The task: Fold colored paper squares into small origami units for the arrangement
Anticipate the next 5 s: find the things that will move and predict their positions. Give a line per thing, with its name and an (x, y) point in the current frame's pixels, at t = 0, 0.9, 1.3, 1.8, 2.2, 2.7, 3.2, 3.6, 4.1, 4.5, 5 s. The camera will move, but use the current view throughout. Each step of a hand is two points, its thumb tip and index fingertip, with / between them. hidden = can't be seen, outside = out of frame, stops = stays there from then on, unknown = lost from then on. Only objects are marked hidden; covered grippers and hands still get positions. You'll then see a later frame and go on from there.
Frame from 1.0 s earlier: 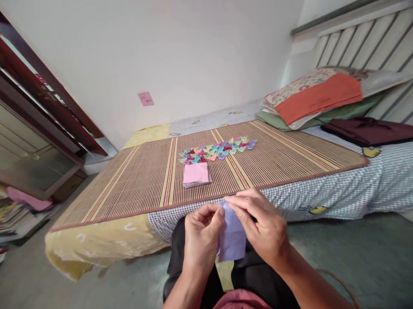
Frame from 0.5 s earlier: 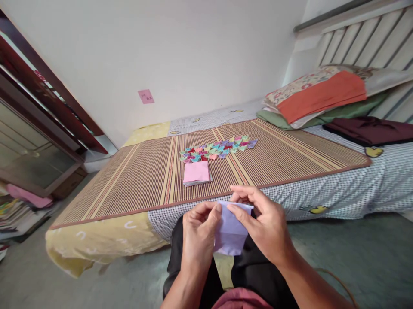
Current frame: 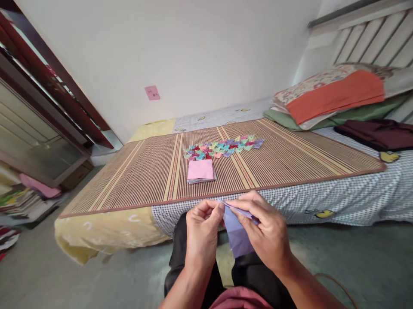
lavender origami paper: (237, 230) (233, 231) (229, 230) (229, 232) (228, 226) (235, 233) (239, 235) (242, 238) (239, 238) stops
left hand: (226, 200)/(225, 213) (221, 197)/(222, 210) (217, 197)/(217, 207) (216, 194)/(215, 204) (215, 195)/(217, 202) (223, 204)/(229, 209) (226, 207)/(233, 212) (225, 200)/(227, 212) (223, 198)/(226, 208) (222, 197)/(227, 208) (226, 199)/(228, 211)
right hand: (238, 206)/(226, 204) (233, 213)/(217, 204) (228, 212)/(211, 201) (229, 213)/(211, 207) (227, 211)/(219, 205) (224, 208)/(231, 216) (228, 209)/(234, 216) (226, 207)/(234, 217) (224, 209)/(235, 218) (224, 206)/(233, 218) (225, 211)/(237, 217)

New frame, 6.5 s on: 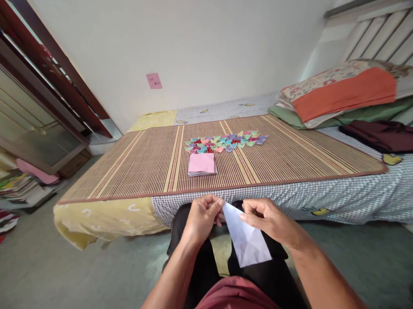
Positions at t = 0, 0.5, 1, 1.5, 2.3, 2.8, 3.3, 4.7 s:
lavender origami paper: (247, 238) (237, 249) (222, 205) (215, 190) (210, 194) (209, 193) (209, 195) (208, 197)
left hand: (230, 197)/(224, 210) (240, 201)/(229, 213) (204, 177)/(209, 177) (226, 199)/(225, 206) (212, 211)/(180, 192) (214, 206)/(211, 211) (219, 208)/(216, 215) (216, 207)/(211, 215)
right hand: (238, 213)/(257, 220) (233, 217)/(251, 223) (238, 189)/(250, 206) (227, 191)/(232, 203) (230, 197)/(235, 213) (232, 201)/(231, 193) (232, 202)/(228, 200) (222, 203)/(223, 204)

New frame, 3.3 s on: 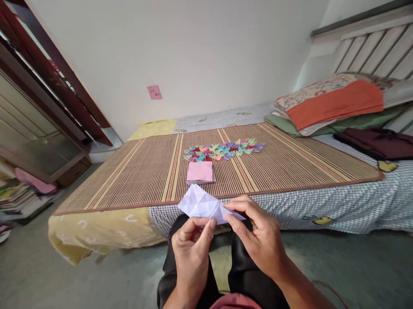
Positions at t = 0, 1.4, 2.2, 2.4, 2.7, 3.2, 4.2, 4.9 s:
lavender origami paper: (206, 206) (205, 208) (209, 204) (209, 205) (206, 207) (212, 206) (201, 213) (198, 215)
left hand: (215, 220)/(214, 227) (213, 219)/(208, 227) (230, 223)/(224, 216) (228, 221)/(225, 219) (219, 219)/(218, 218) (195, 217)/(201, 224) (214, 215)/(208, 217) (213, 216)/(205, 229)
right hand: (229, 214)/(225, 212) (219, 215)/(220, 215) (223, 208)/(226, 219) (222, 210)/(226, 221) (221, 209)/(226, 221) (224, 208)/(228, 217) (212, 222)/(211, 226) (244, 211)/(250, 228)

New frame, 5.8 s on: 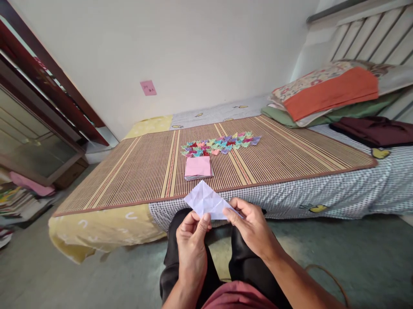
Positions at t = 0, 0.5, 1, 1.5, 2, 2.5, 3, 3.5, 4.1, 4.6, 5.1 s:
lavender origami paper: (208, 202) (211, 212) (223, 218) (215, 207) (219, 208) (220, 208) (219, 209) (222, 211) (221, 223) (214, 211) (216, 211)
left hand: (208, 213)/(205, 225) (221, 225)/(226, 236) (213, 208)/(210, 218) (215, 211)/(215, 222) (218, 213)/(218, 222) (222, 215)/(219, 224) (222, 215)/(217, 226) (225, 217)/(220, 228) (228, 221)/(222, 227) (216, 209)/(216, 212) (219, 211)/(218, 216)
right hand: (224, 206)/(231, 220) (228, 211)/(233, 219) (242, 215)/(224, 206) (228, 216)/(230, 224) (229, 211)/(239, 224) (231, 210)/(240, 225) (229, 211)/(235, 218) (227, 207)/(231, 219) (223, 215)/(232, 226) (221, 215)/(224, 215) (232, 200)/(238, 220)

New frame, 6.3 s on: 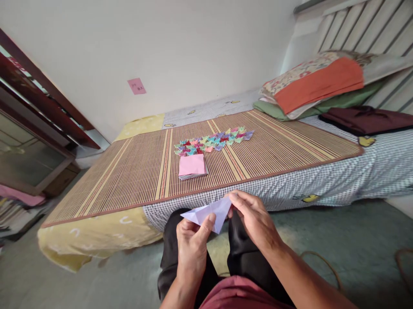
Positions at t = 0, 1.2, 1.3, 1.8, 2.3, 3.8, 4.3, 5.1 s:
lavender origami paper: (212, 214) (212, 215) (213, 214) (220, 217) (226, 213) (227, 197) (230, 200) (228, 195)
left hand: (215, 213)/(216, 219) (218, 208)/(212, 229) (218, 209)/(214, 226) (222, 207)/(215, 227) (225, 200)/(219, 221) (231, 191)/(224, 200) (231, 194)/(226, 204) (229, 189)/(222, 197)
right hand: (228, 192)/(230, 211) (226, 203)/(216, 205) (225, 202)/(220, 204) (224, 206)/(223, 213) (232, 200)/(226, 206) (228, 210)/(230, 220) (235, 186)/(234, 198) (228, 200)/(231, 211)

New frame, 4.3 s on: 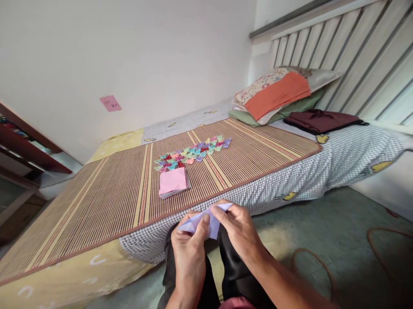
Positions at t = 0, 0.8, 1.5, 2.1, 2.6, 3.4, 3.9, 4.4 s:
lavender origami paper: (208, 221) (206, 215) (213, 213) (218, 224) (225, 234) (223, 219) (227, 219) (231, 224)
left hand: (208, 215)/(205, 225) (205, 209)/(201, 218) (209, 212)/(210, 225) (216, 219)/(217, 226) (220, 228)/(218, 215) (215, 220)/(215, 226) (215, 218)/(217, 234) (211, 220)/(215, 241)
right hand: (210, 206)/(213, 217) (206, 221)/(212, 232) (212, 217)/(207, 216) (231, 201)/(227, 206) (218, 222)/(217, 227) (217, 215)/(223, 218) (215, 218)/(217, 222) (215, 219)/(215, 226)

